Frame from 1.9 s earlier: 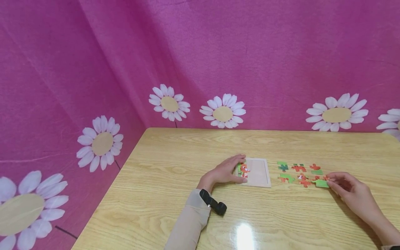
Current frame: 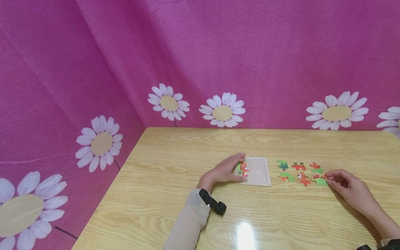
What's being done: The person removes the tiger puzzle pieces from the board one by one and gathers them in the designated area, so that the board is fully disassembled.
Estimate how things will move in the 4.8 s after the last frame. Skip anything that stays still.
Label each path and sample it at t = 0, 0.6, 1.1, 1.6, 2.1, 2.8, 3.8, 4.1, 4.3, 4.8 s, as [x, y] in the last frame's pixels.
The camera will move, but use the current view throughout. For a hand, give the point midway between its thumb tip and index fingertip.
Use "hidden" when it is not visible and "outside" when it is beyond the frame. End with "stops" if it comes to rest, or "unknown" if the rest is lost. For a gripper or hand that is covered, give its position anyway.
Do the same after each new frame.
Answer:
right hand: [322, 174] [323, 174] [323, 175] [323, 174] [319, 172] [278, 168] [247, 161] stops

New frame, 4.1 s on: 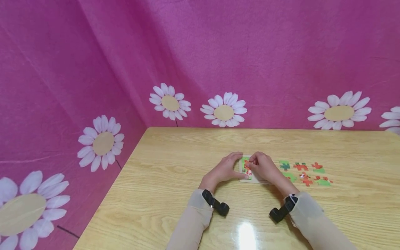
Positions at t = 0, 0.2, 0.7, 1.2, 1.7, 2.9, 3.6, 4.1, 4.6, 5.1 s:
green corner puzzle piece with orange tab: [246, 161] [246, 161] [247, 161] [247, 160] [246, 160] [247, 159] [253, 164] [262, 173] [274, 181] [285, 188]
right hand: [249, 161] [249, 161] [249, 161] [249, 158] [249, 157] [249, 157] [256, 162] [265, 169] [276, 176] [286, 184]

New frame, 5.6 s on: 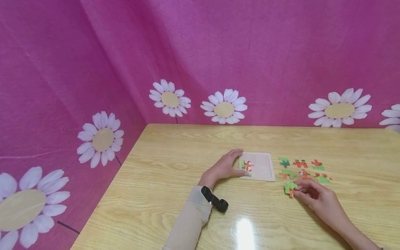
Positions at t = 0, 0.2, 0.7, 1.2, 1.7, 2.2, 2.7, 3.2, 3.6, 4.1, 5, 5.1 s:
right hand: [293, 186] [293, 185] [292, 185] [292, 184] [290, 185] [284, 178] [264, 169] [252, 163] stops

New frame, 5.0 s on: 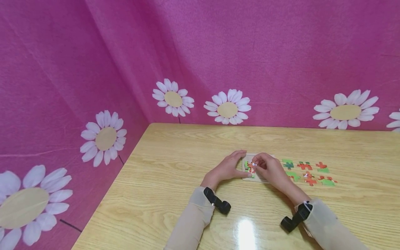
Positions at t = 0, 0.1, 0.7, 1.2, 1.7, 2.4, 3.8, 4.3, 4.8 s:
orange, white and green edge puzzle piece: [250, 166] [250, 166] [254, 166] [258, 168] [265, 170] [279, 176] [308, 189] [313, 191] [314, 192]
right hand: [253, 163] [253, 162] [256, 163] [261, 165] [268, 167] [281, 173] [310, 185] [315, 188] [315, 189]

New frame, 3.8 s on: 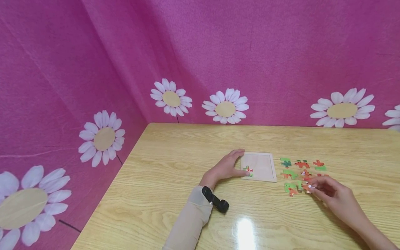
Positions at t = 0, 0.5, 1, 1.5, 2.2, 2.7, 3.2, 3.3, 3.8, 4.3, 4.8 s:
orange, white and green edge puzzle piece: [305, 187] [310, 189] [311, 190] stops
right hand: [307, 183] [312, 185] [313, 186] [313, 186] [312, 186] [311, 182] [284, 176] [280, 175] [265, 171] [253, 166] [251, 166]

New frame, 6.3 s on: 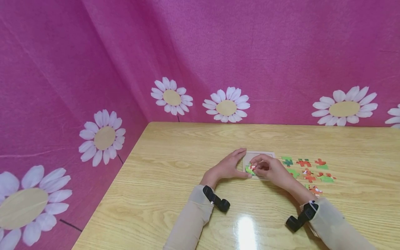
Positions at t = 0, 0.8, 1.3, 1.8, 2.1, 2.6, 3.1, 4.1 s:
green leafy corner puzzle piece: [251, 170] [258, 170] [268, 173] [281, 176] [291, 179] [304, 183] [315, 187] [330, 191]
right hand: [253, 165] [260, 165] [270, 167] [281, 171] [292, 173] [306, 177] [315, 180] [329, 183]

